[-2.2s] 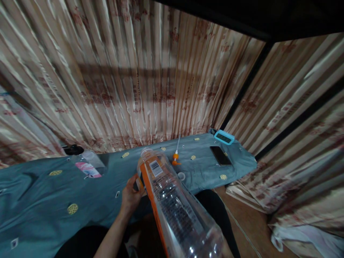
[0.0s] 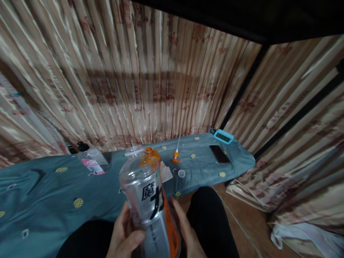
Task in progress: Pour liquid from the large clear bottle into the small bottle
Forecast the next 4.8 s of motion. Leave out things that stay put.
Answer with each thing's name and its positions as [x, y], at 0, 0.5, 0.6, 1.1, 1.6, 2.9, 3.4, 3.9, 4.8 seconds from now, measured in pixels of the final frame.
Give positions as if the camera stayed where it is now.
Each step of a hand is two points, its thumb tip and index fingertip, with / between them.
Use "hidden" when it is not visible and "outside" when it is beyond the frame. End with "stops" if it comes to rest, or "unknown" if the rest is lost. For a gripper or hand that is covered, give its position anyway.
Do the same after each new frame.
large clear bottle: [150, 211] [112, 220] [101, 215] [102, 176] stops
orange soap bottle: [152, 159] [152, 159] [152, 159] [152, 159] [152, 159] [149, 166] stops
left hand: [142, 225]/[144, 195] [119, 231]/[119, 207] [115, 223]/[112, 206] [116, 177]/[99, 174] [118, 178]/[99, 173] [158, 175]/[150, 164] stops
right hand: [167, 257]/[168, 199] outside/[146, 205] outside/[147, 204] [156, 249]/[162, 207] [162, 238]/[167, 206] [181, 187]/[187, 175] [177, 176]/[182, 168] [178, 175]/[180, 170] [173, 153]/[176, 153]

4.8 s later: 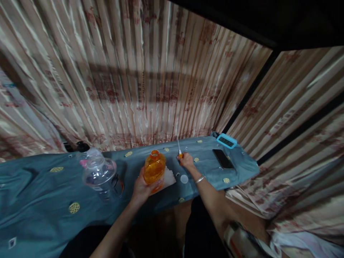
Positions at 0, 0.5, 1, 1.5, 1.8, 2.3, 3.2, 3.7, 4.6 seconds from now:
orange pump head with tube: [181, 156] [215, 190] [187, 169] [159, 148] stops
right hand: [176, 155]/[178, 156] [211, 197]/[209, 186] unknown

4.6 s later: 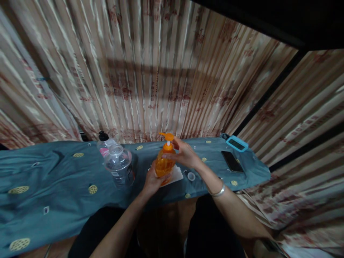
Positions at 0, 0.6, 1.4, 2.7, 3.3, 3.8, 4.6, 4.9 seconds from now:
white bottle cap: [191, 176] [191, 176] [191, 176] [191, 176] [190, 177] [180, 168] [187, 173] [190, 174]

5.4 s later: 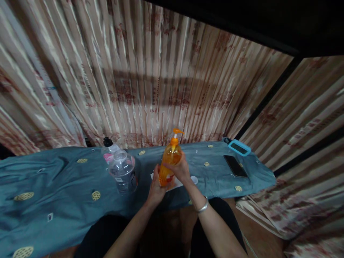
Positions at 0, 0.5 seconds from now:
orange soap bottle: [170, 163] [185, 147]
left hand: [170, 180]/[159, 164] [163, 188]/[155, 171]
right hand: [168, 156]/[173, 151] [184, 141]/[189, 137]

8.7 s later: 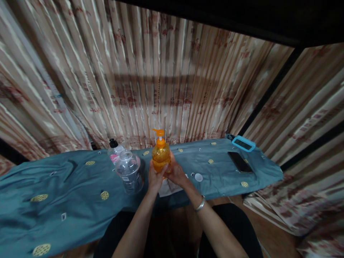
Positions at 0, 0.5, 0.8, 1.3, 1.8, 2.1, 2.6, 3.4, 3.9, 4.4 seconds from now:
orange soap bottle: [161, 158] [162, 155] [168, 153] [184, 147] [191, 144] stops
white paper tissue: [169, 188] [169, 188] [169, 188] [178, 181] [176, 181] [175, 182] [168, 185] stops
left hand: [166, 164]/[158, 159] [164, 162]/[160, 157] [164, 163]/[161, 158] [168, 176]/[168, 169] [169, 186]/[174, 180] [170, 187]/[174, 180] [156, 182]/[156, 175] [140, 174]/[118, 165] [138, 176]/[125, 170] [141, 175]/[121, 166]

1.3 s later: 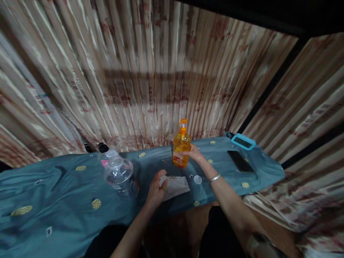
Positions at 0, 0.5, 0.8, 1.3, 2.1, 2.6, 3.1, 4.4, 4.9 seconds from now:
orange soap bottle: [182, 148] [189, 145] stops
white paper tissue: [175, 186] [173, 186] [173, 186] [164, 192] [164, 192] [164, 192] [164, 192] [171, 188] [171, 190]
small pink-labeled bottle with black cap: [107, 157] [107, 157] [107, 157] [107, 157] [107, 157] [110, 161] hidden [185, 176] [177, 176]
left hand: [165, 180]/[166, 172] [167, 190]/[171, 184] [167, 191]/[172, 183] [151, 188]/[152, 180] [135, 180]/[110, 170] [132, 182]/[118, 175] [135, 181]/[113, 171] [169, 187]/[170, 173] unknown
right hand: [178, 145]/[178, 146] [187, 143]/[187, 144] [188, 141]/[187, 142] [195, 153]/[195, 151] [131, 153]/[133, 148] [105, 151]/[106, 151] unknown

